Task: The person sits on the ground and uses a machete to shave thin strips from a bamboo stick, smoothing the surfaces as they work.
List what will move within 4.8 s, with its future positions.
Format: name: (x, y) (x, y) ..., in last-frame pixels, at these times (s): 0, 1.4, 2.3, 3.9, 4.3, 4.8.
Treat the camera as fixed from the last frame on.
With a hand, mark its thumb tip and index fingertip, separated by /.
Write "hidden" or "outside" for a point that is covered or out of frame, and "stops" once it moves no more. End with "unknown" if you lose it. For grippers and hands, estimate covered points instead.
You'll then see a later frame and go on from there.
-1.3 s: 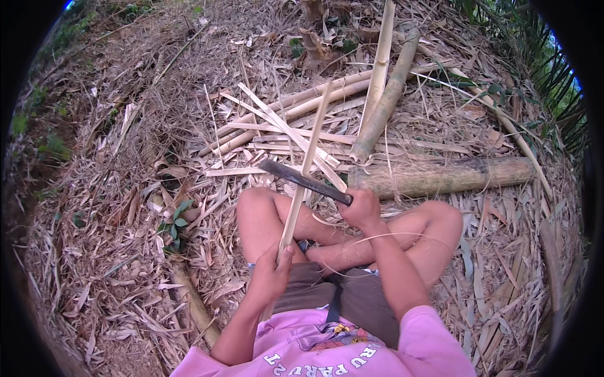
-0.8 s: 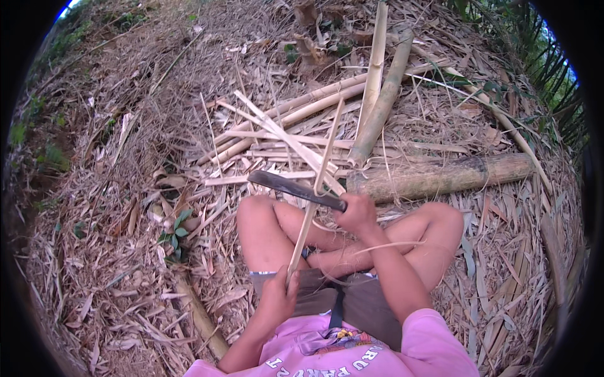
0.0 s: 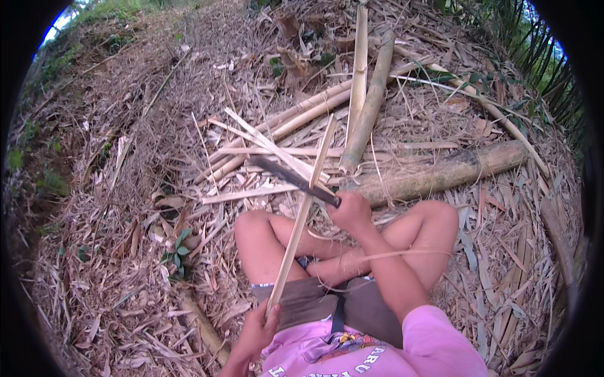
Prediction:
dark machete with red handle: (306, 185) (334, 158) (356, 160) (279, 232) (308, 176) (272, 251)
long flat bamboo strip: (303, 213) (301, 232) (284, 214) (288, 183) (294, 196) (291, 189)
left hand: (280, 306)/(282, 313) (256, 334)/(259, 339) (256, 316)/(263, 323) (287, 249)/(292, 250) (287, 266)/(295, 270) (278, 249)/(291, 254)
right hand: (331, 204)/(339, 205) (351, 186)/(356, 190) (349, 181)/(347, 193) (303, 234)/(314, 231) (325, 201)/(334, 204) (294, 246)/(311, 240)

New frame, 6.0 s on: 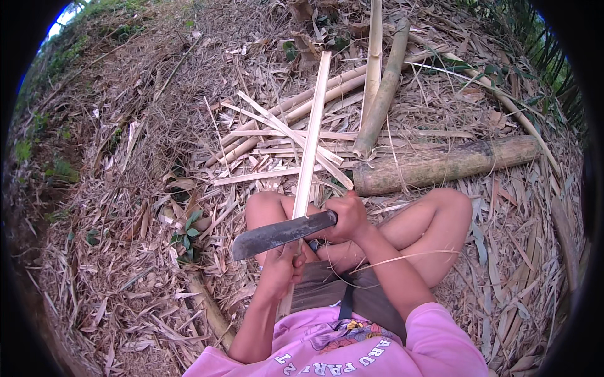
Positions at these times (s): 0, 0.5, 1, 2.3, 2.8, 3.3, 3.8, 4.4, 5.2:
dark machete with red handle: (294, 230) (284, 228) (329, 165) (370, 138) (313, 184) (290, 240) (335, 164) (330, 168) (306, 191)
long flat bamboo strip: (305, 179) (288, 174) (296, 199) (308, 211) (314, 174) (314, 171) (305, 199) (310, 211) (309, 213)
left hand: (294, 237)/(301, 250) (280, 240)/(292, 253) (285, 263)/(294, 277) (252, 315)/(254, 332) (292, 236)/(304, 242) (305, 238)/(306, 251) (295, 256)/(302, 265) (293, 283)/(297, 301) (274, 314)/(272, 328)
right hand: (320, 217)/(332, 213) (310, 228)/(324, 221) (342, 185)/(352, 189) (364, 160)/(366, 169) (337, 201)/(343, 200) (322, 234)/(326, 228) (348, 192)/(353, 192) (343, 191)/(349, 194) (336, 192)/(340, 190)

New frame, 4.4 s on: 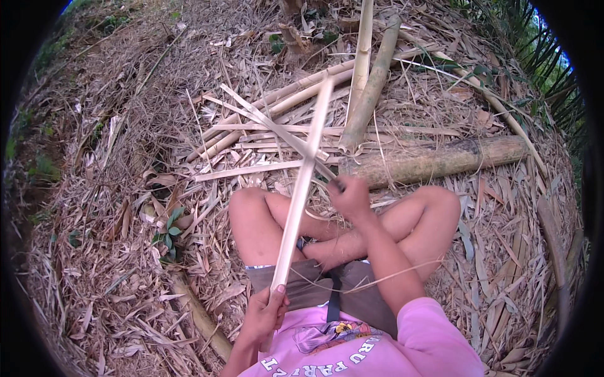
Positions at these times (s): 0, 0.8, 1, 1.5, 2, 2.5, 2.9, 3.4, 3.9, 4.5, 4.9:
dark machete with red handle: (316, 164) (291, 187) (346, 139) (362, 139) (320, 177) (291, 246) (300, 265) (346, 159) (308, 243) (342, 195) (384, 125)
long flat bamboo strip: (296, 208) (295, 210) (292, 220) (300, 209) (317, 169) (331, 174) (334, 181) (323, 189) (326, 190) (329, 195) (325, 201)
left hand: (281, 284)/(285, 301) (262, 315)/(261, 330) (251, 324)/(249, 338) (252, 311)/(260, 323) (295, 235)/(301, 235) (305, 243)/(316, 246) (314, 250)/(321, 253) (296, 255)/(308, 272) (309, 243)/(302, 281) (307, 244)/(315, 265) (284, 271)/(288, 296)
right hand: (329, 187)/(336, 190) (322, 188)/(327, 186) (341, 168)/(344, 170) (350, 164)/(348, 178) (332, 204)/(338, 206) (323, 240)/(332, 235) (329, 233)/(343, 236) (375, 183)/(378, 181) (345, 212)/(356, 219) (379, 196)/(381, 192) (409, 147)/(414, 147)

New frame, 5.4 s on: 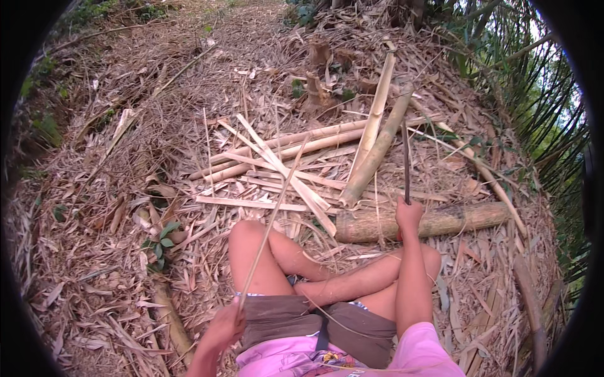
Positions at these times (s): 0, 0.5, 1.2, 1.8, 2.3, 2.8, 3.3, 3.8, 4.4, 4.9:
dark machete with red handle: (408, 173) (285, 274) (292, 277) (352, 204) (396, 180) (420, 177) (304, 267) (346, 230) (366, 205) (387, 192)
long flat bamboo strip: (273, 219) (337, 215) (336, 224) (340, 242) (339, 246) (331, 228) (353, 213) (345, 229) (349, 239) (341, 239)
left hand: (237, 298)/(242, 321) (313, 285)/(309, 295) (315, 290)/(311, 301) (300, 318)/(288, 332) (281, 334)/(269, 348) (280, 325)/(270, 341) (316, 275)/(319, 292) (315, 293)/(314, 314) (312, 312)/(314, 317) (282, 324)/(279, 336)
right hand: (400, 198)/(402, 204) (322, 272)/(330, 267) (335, 268)/(341, 264) (379, 226)/(383, 227) (414, 208)/(417, 209) (419, 199)/(423, 204) (346, 263)/(353, 263) (366, 250)/(370, 245) (385, 233)/(389, 232) (405, 209)/(409, 209)

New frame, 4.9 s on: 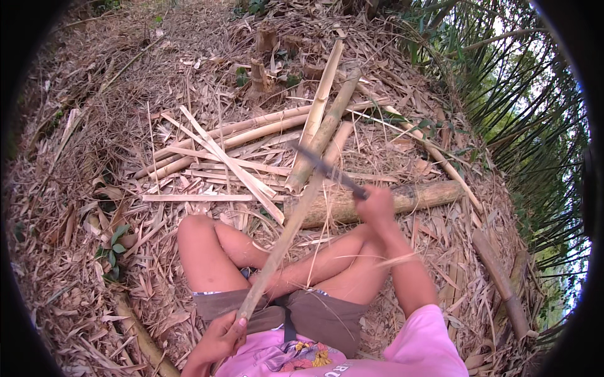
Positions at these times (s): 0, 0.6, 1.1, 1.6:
dark machete with red handle: (337, 175) (377, 178) (271, 252) (249, 266)
long flat bamboo strip: (293, 226) (268, 217) (302, 203) (298, 204)
left hand: (244, 320)/(244, 332) (240, 280)/(257, 289) (269, 265)/(280, 264) (278, 275)/(274, 275)
right hand: (357, 192)/(362, 191) (387, 206)/(392, 211) (312, 253)/(322, 255) (290, 263)/(302, 269)

